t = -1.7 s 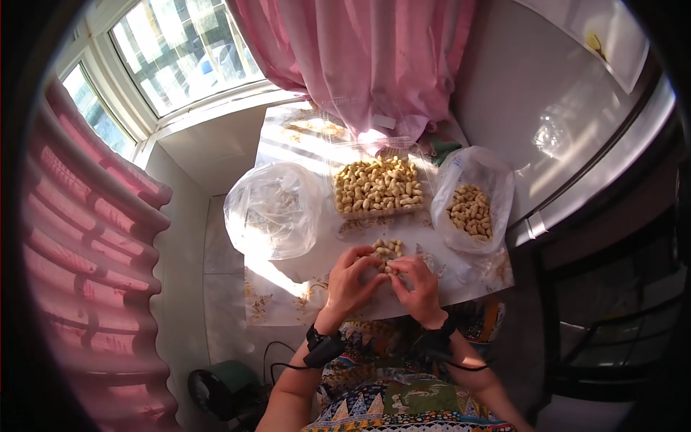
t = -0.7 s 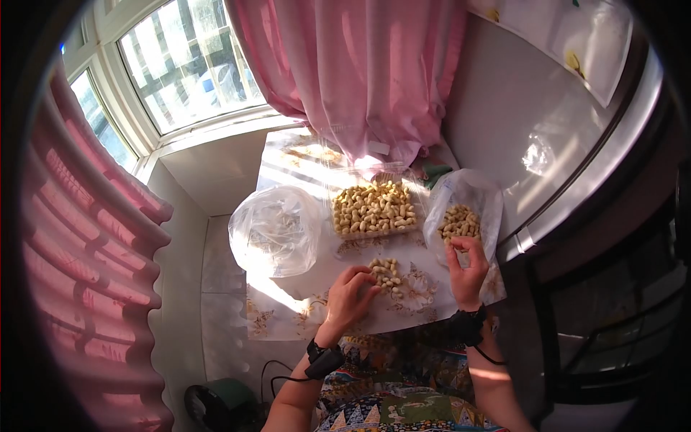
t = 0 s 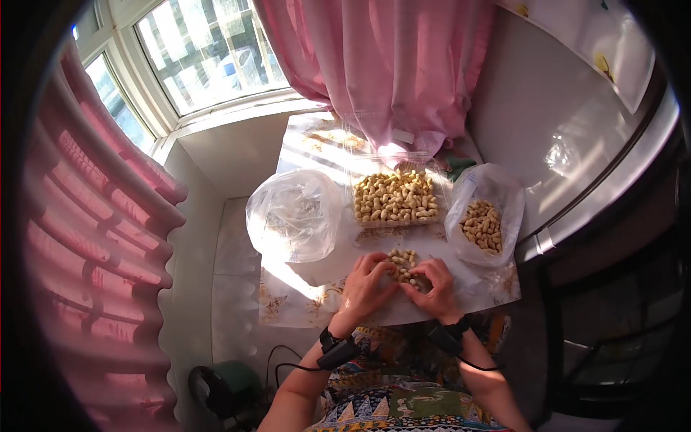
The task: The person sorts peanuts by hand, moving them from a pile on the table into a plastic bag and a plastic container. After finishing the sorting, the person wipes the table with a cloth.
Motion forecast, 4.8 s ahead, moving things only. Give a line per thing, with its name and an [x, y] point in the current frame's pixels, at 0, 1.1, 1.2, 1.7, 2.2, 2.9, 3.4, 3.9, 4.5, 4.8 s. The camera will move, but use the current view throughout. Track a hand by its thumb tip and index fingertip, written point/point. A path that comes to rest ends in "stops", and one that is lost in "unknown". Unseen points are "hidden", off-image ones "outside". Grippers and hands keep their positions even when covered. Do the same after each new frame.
left hand: [394, 282]/[391, 267] [380, 273]/[389, 264] [380, 271]/[390, 263] [380, 272]/[388, 264] [383, 273]/[389, 263] [388, 279]/[391, 269] stops
right hand: [404, 283]/[413, 271] [415, 280]/[415, 268] [415, 280]/[415, 268] [415, 279]/[416, 267] [416, 275]/[419, 266] [411, 282]/[412, 269] [409, 278]/[412, 270] [419, 272]/[423, 265] [444, 266]/[450, 253] [418, 280]/[422, 270]

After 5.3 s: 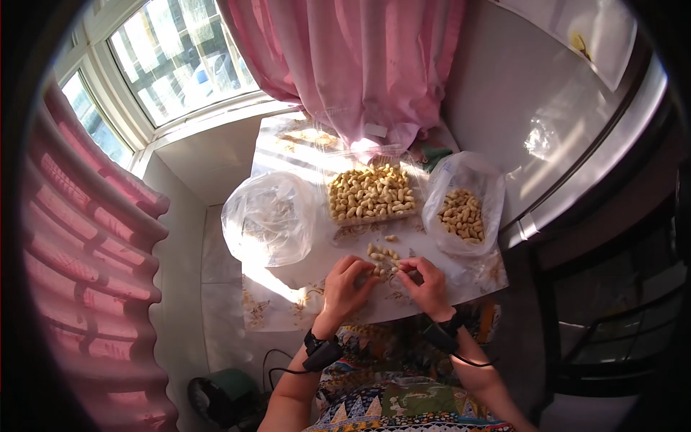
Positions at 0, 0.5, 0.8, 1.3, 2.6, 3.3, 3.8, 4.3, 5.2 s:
peanut in shell: [383, 274] [378, 274] [379, 274] [378, 275] [379, 273] [382, 271] [381, 271] [381, 271] [447, 237]
right hand: [399, 274]/[402, 263] [383, 279]/[386, 270] [383, 281]/[385, 270] [382, 281]/[384, 274] [384, 278]/[385, 272] stops

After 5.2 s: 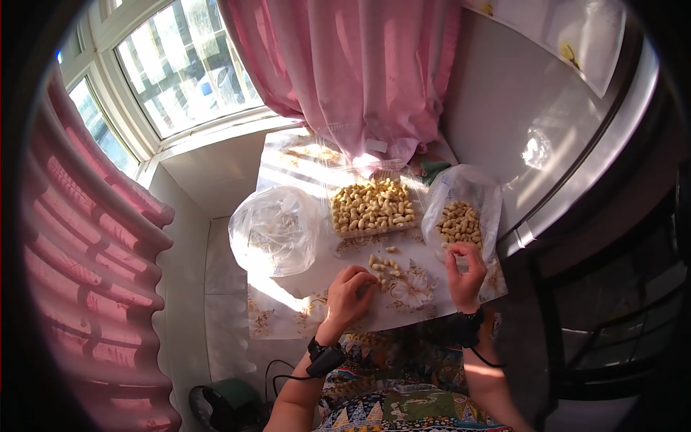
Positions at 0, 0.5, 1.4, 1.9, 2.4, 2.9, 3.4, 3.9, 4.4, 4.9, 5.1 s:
right hand: [448, 253]/[451, 248] [410, 271]/[411, 264] [389, 278]/[386, 272] [385, 280]/[386, 273] [380, 286]/[384, 278] [380, 287]/[385, 280] [384, 287]/[382, 277] [389, 281]/[390, 274] stops

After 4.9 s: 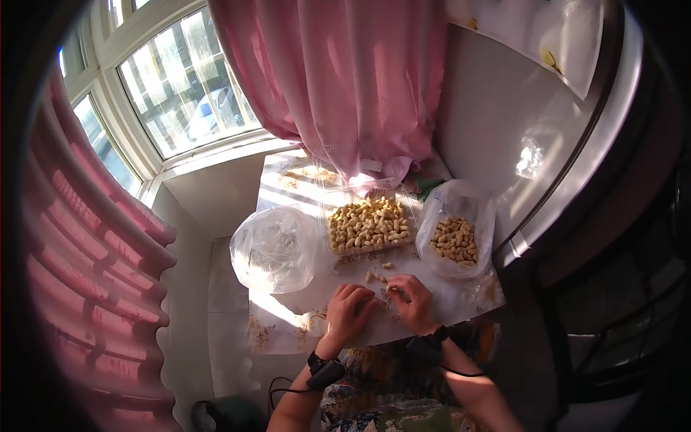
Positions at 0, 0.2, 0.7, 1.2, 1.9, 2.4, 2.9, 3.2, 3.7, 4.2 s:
peanut in shell: [389, 292] [382, 293] [379, 297] [376, 296] [446, 254] hidden hidden hidden hidden hidden
right hand: [389, 292]/[391, 285] [386, 295]/[387, 287] [385, 297]/[384, 290] [383, 301]/[379, 294] [447, 258]/[449, 249] [404, 285]/[404, 277] [388, 298]/[387, 283] [385, 297]/[382, 281] [379, 302]/[378, 281] [387, 277]/[384, 269]

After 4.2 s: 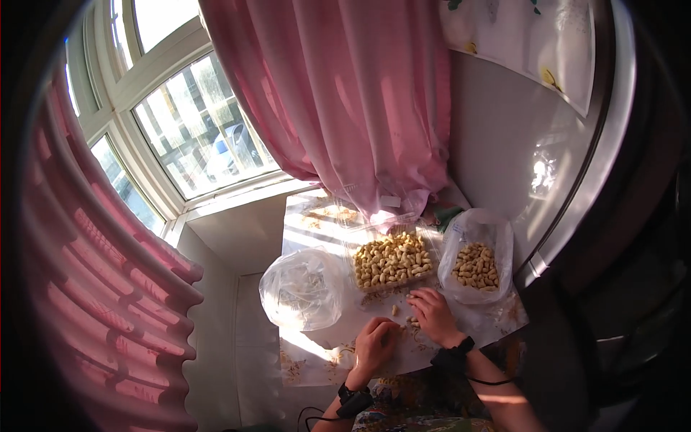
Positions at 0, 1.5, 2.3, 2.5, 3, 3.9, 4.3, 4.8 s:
peanut in shell: [409, 296] [428, 301] [458, 287] [476, 278] hidden hidden hidden hidden
peanut in shell: hidden hidden hidden hidden hidden [387, 321] [393, 332] [403, 341]
left hand: [394, 332]/[397, 327] [394, 329]/[396, 327] [395, 330]/[396, 328] [395, 330]/[395, 328] [394, 330]/[395, 328] [385, 328]/[379, 319] [389, 329]/[388, 325] [397, 341]/[396, 337]
right hand: [412, 309]/[408, 301] [429, 299]/[428, 297] [456, 291]/[458, 284] [479, 282]/[480, 276] [472, 294]/[477, 287] [392, 321]/[393, 315] [397, 333]/[399, 327] [410, 340]/[408, 337]

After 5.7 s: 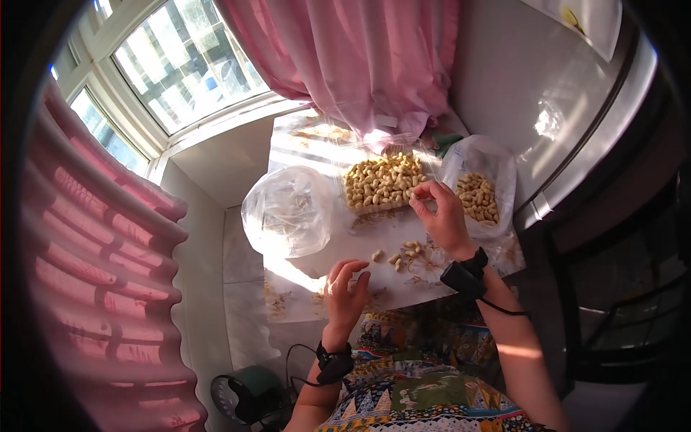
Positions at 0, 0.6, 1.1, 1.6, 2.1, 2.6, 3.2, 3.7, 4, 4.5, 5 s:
small pile of peanuts: [406, 255] [408, 254] [396, 261] [377, 260] [357, 259] [357, 259] [357, 259] [357, 259] [357, 259] [357, 259] hidden
left hand: [366, 273]/[364, 264] [384, 256]/[387, 248] [400, 268]/[399, 250] [367, 260]/[368, 251] [399, 321]/[398, 318] [394, 313]/[400, 308] [392, 318]/[392, 298] [389, 314]/[393, 299] [390, 325]/[395, 305] [307, 251]/[304, 228] [245, 201]/[274, 195]
right hand: [412, 201]/[417, 193] [415, 257]/[409, 244] [420, 254]/[420, 239] [400, 227]/[392, 213] [414, 226]/[403, 218] [399, 243]/[386, 237] [382, 292]/[369, 286] [391, 292]/[376, 287] [391, 299]/[377, 298] [352, 213]/[337, 216] [256, 230]/[261, 209]

